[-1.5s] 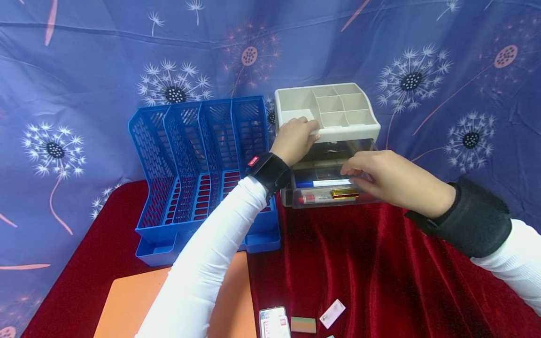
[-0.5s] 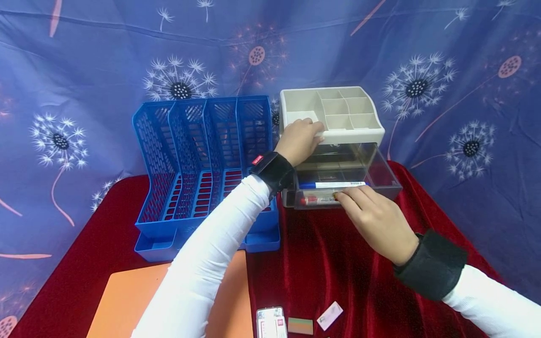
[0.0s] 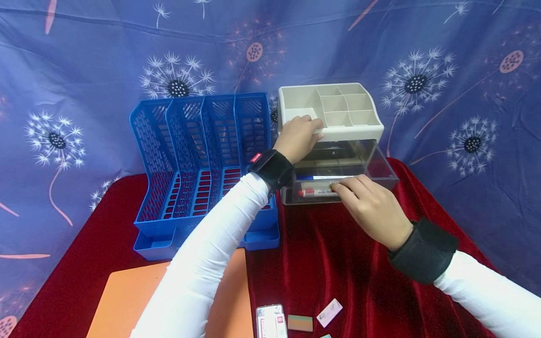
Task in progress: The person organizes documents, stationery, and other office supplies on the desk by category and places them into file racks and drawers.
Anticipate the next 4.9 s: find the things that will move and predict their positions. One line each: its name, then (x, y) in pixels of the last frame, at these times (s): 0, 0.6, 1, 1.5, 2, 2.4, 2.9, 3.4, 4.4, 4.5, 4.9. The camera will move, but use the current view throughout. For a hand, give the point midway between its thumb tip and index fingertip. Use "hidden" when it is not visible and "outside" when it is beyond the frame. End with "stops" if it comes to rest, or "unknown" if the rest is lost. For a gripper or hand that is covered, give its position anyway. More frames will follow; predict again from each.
clear drawer with gold handle: (336, 180) (335, 166) (333, 156) (333, 150) stops
clear drawer with gold handle: hidden hidden (325, 176) (325, 176) (325, 176) (325, 176) (325, 176) (326, 176) (327, 183) (327, 184) (329, 188)
right hand: (345, 188) (340, 174) (338, 164) (334, 155) (333, 150) (333, 154) (328, 178) (328, 178) (331, 189) (332, 192) (333, 199)

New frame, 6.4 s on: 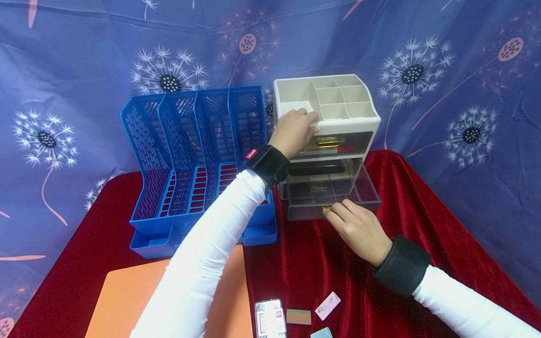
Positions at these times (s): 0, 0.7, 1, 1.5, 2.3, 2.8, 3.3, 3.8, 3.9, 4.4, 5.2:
pink eraser: (328, 305) (328, 305) (328, 305) (325, 306) (321, 290) (317, 233) (322, 191) (323, 192) (324, 193) (327, 197) (327, 197)
right hand: (336, 216) (331, 221) (320, 283) (330, 314) (328, 297) (324, 239) (327, 198) (329, 194) (331, 194) (334, 201) (333, 201)

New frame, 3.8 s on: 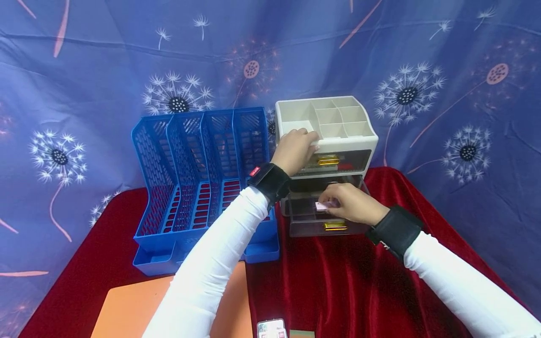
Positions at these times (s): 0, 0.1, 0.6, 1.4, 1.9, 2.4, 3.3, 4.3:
right hand: (331, 207) (332, 208) (335, 215) (335, 214) (330, 209) (315, 229) (300, 332) outside

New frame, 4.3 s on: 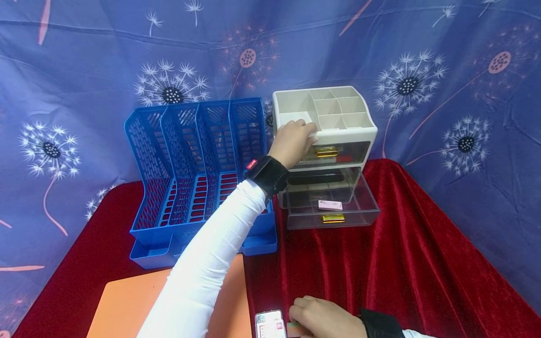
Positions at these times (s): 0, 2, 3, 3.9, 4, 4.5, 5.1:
orange and green eraser: (294, 330) (320, 199) (330, 192) stops
right hand: outside (325, 204) (338, 194) (340, 197) (340, 197) (339, 196) (325, 207)

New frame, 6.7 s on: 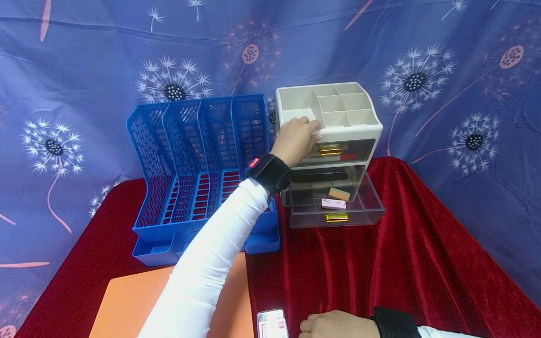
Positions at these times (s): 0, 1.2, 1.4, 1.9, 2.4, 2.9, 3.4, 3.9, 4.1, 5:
light blue eraser: hidden (313, 333) (312, 310) (316, 251) (312, 211) (308, 197) (306, 201) (306, 203) (306, 205) (307, 208)
right hand: outside outside (313, 323) (320, 259) (319, 214) (314, 200) (313, 204) (313, 207) (313, 207) (314, 211)

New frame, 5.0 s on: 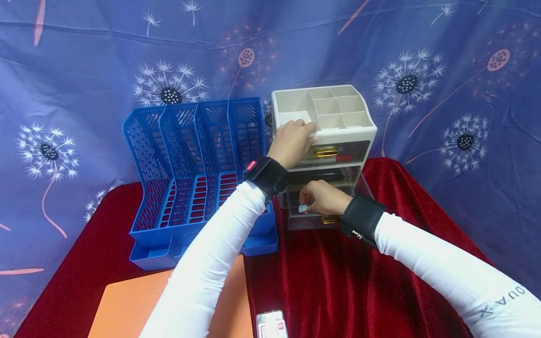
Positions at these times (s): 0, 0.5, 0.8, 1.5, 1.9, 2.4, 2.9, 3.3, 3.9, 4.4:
clear drawer with gold handle: (331, 205) (331, 205) (331, 205) (331, 205) (331, 205) (332, 204) (332, 205) (332, 204) (329, 199) (327, 193)
right hand: (311, 211) (312, 211) (310, 211) (313, 202) (325, 229) (337, 232) (338, 225) (338, 222) (334, 214) (335, 204)

